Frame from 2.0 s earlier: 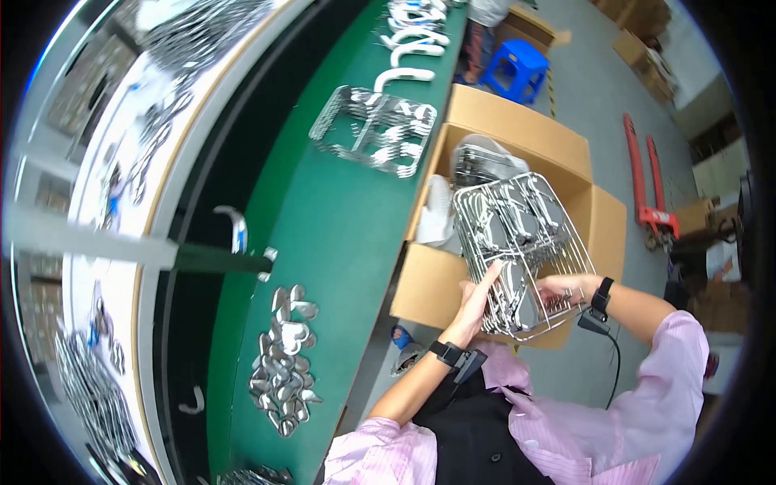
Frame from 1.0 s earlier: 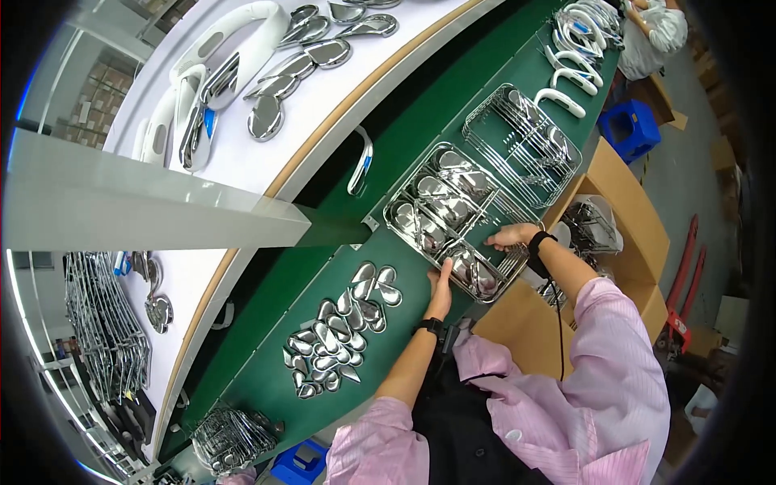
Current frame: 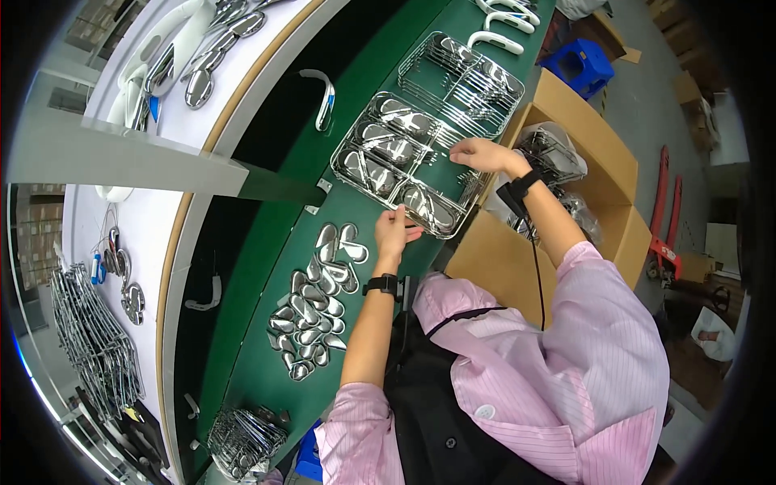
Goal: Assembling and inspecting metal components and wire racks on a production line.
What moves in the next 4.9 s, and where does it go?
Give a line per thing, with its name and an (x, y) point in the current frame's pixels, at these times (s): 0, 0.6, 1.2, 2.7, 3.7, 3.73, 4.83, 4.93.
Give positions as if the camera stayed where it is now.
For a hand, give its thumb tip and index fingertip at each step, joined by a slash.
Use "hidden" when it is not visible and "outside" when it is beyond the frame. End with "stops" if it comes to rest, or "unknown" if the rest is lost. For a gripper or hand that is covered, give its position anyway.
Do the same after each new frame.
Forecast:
curved white housing with blue battery: (211, 301) (211, 301) hidden (222, 435) (226, 417) (224, 416) (229, 363) (234, 352)
chrome teardrop cover: (355, 252) (354, 253) (388, 256) (249, 423) (273, 405) (272, 406) hidden hidden
left hand: (402, 203)/(405, 213) (270, 315)/(278, 309) (241, 325)/(238, 325) (249, 424)/(234, 403) (255, 405)/(236, 386) (255, 407)/(237, 387) (259, 383)/(252, 350) (264, 365)/(260, 337)
right hand: (453, 159)/(454, 156) (364, 260)/(367, 252) (389, 255)/(389, 253) (266, 419)/(243, 406) (279, 411)/(298, 401) (278, 411)/(297, 403) (283, 383)/(286, 381) (282, 372)/(284, 369)

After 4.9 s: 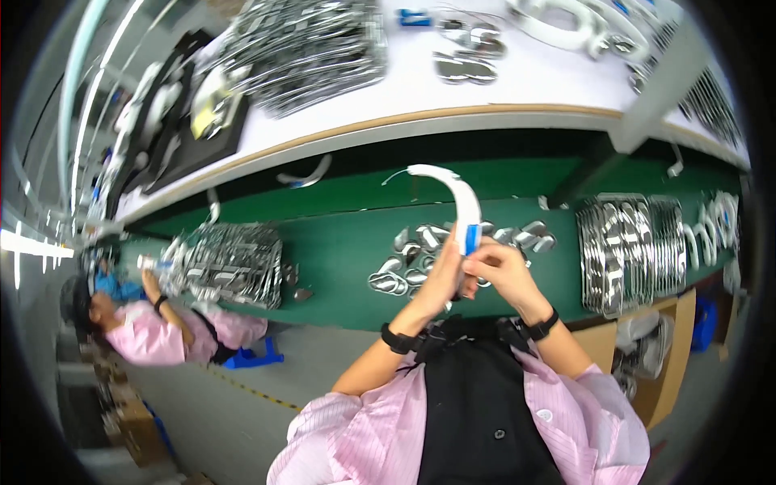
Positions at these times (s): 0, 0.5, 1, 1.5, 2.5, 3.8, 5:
curved white housing with blue battery: (464, 206) (450, 188) hidden hidden (588, 169) stops
curved white housing with blue battery: (309, 178) (309, 178) hidden hidden (426, 188) (448, 214) (475, 223)
chrome teardrop cover: (544, 242) (549, 238) (539, 250) (545, 261) (531, 213) (495, 265) (510, 279)
left hand: (456, 245)/(460, 225) (422, 237)/(426, 211) (383, 192)/(377, 192) (346, 196)/(339, 195) (416, 201)/(424, 191) (463, 248)/(448, 212) (482, 266)/(468, 208)
right hand: (466, 268)/(467, 268) (544, 264)/(545, 246) (546, 266)/(547, 258) (545, 277)/(558, 261) (515, 243)/(529, 218) (471, 294)/(487, 248) (497, 291)/(486, 291)

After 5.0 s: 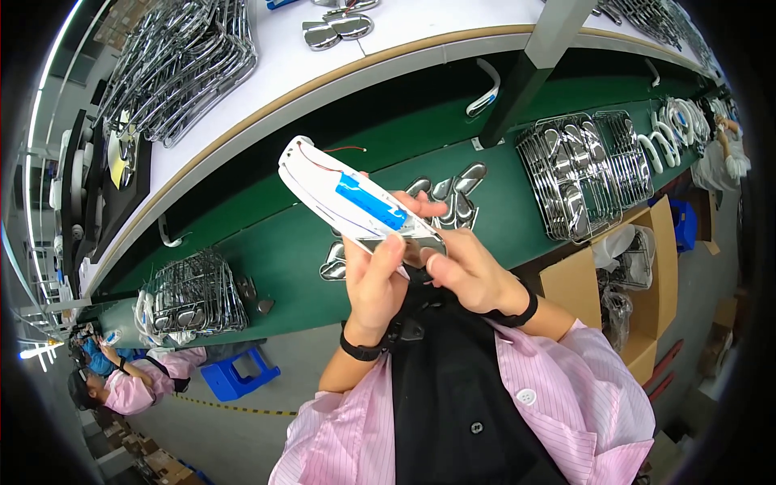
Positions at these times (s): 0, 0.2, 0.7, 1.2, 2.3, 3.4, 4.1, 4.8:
curved white housing with blue battery: (349, 198) (355, 191) (348, 192) (343, 208) (370, 170) (360, 162) (256, 166) (256, 166)
chrome teardrop cover: (420, 249) (424, 254) (411, 255) (408, 282) (397, 270) hidden hidden hidden
chrome teardrop cover: (470, 177) (470, 177) (470, 177) (470, 177) (470, 177) (479, 142) (514, 197) (509, 197)
left hand: (395, 238)/(368, 176) (425, 248)/(404, 195) (431, 246)/(389, 180) (362, 276)/(362, 200) (323, 227)/(377, 178) (372, 225)/(370, 214) (333, 189)/(306, 183) (335, 289)/(324, 280)
right hand: (428, 258)/(420, 259) (423, 269)/(402, 266) (429, 269)/(402, 229) (396, 313)/(413, 259) (411, 270)/(408, 247) (496, 187)/(478, 162) (516, 202)/(521, 196) (508, 204)/(518, 195)

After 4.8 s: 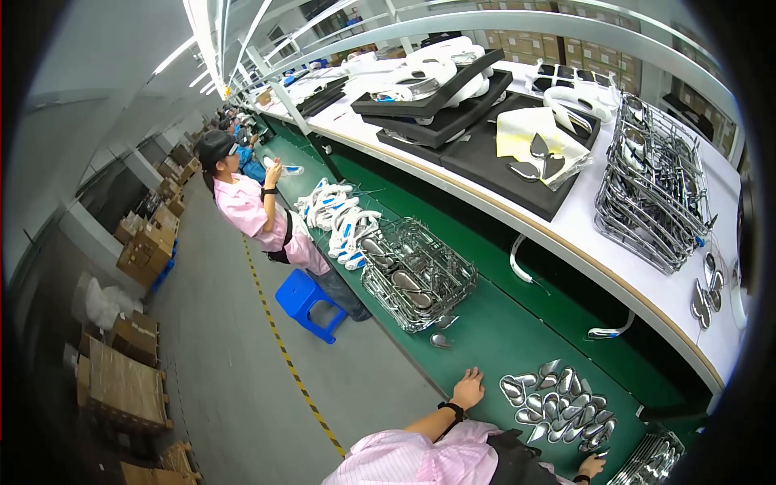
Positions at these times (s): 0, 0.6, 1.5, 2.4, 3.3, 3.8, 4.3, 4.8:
curved white housing with blue battery: (517, 261) (517, 261) (547, 296) (536, 322) (506, 373) (540, 398) (568, 393) (547, 366)
chrome teardrop cover: (601, 453) (584, 469) (578, 479) (617, 393) (532, 387) (518, 396) (533, 402) (548, 407)
left hand: (480, 386)/(481, 372) (522, 309)/(531, 292) (534, 317)/(538, 305) (544, 344)/(545, 335) (523, 376)/(530, 363) (501, 367)/(533, 370) (537, 388)/(548, 365) (545, 387)/(556, 371)
right hand: (595, 457)/(604, 458) (578, 462)/(587, 468) (572, 471)/(580, 479) (604, 407)/(620, 395) (521, 413)/(540, 394) (510, 418)/(542, 400) (522, 420)/(551, 404) (538, 410)/(531, 417)

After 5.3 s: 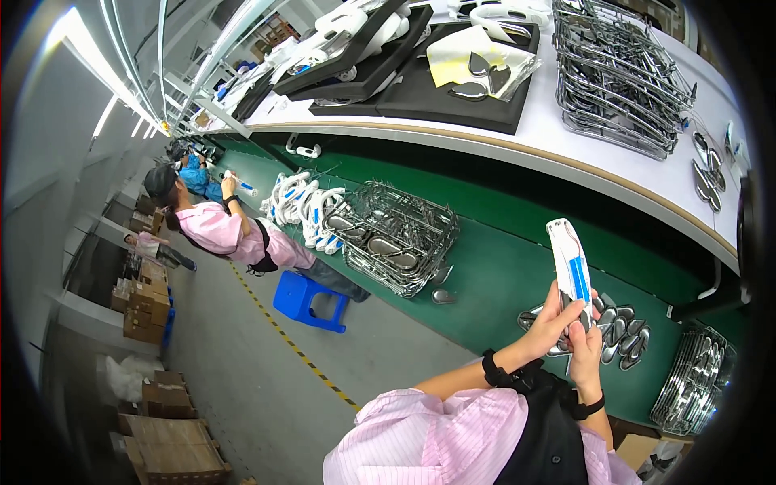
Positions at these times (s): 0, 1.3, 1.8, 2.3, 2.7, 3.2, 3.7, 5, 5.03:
curved white housing with blue battery: (571, 267) (612, 260) (596, 281) (710, 240) (598, 189) (725, 339) stops
chrome teardrop cover: hidden hidden hidden hidden (634, 351) (634, 351) (621, 368) hidden hidden
left hand: (576, 300)/(580, 276) (583, 306)/(591, 277) (577, 326)/(578, 286) (544, 278)/(542, 269) (562, 248)/(553, 218) (508, 319)/(506, 303) (651, 414)/(740, 198) unknown
right hand: (576, 323)/(563, 325) (581, 327)/(585, 330) (589, 337)/(595, 325) (606, 373)/(609, 375) (630, 353)/(640, 352) (630, 353)/(639, 355) (615, 367)/(623, 369) (613, 363)/(621, 364) (610, 365)/(616, 367)

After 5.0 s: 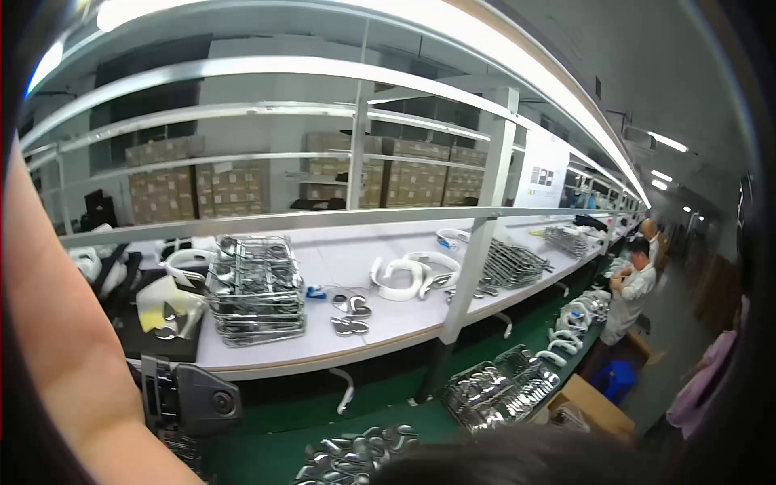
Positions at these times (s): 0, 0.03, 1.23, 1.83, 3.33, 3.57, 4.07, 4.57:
curved white housing with blue battery: (245, 388) (245, 388) (245, 388) (245, 388) hidden hidden hidden (300, 424)
chrome teardrop cover: hidden hidden (414, 466) (415, 468) (419, 482) (420, 480) (429, 464) (335, 421)
left hand: (286, 287)/(71, 62) (296, 300)/(76, 79) unknown
right hand: (402, 454)/(410, 450) (403, 458)/(411, 454) (407, 469)/(417, 466) (408, 470)/(417, 466) (413, 483)/(416, 483) (413, 480)/(417, 481) (438, 458)/(425, 458) (337, 436)/(339, 412)

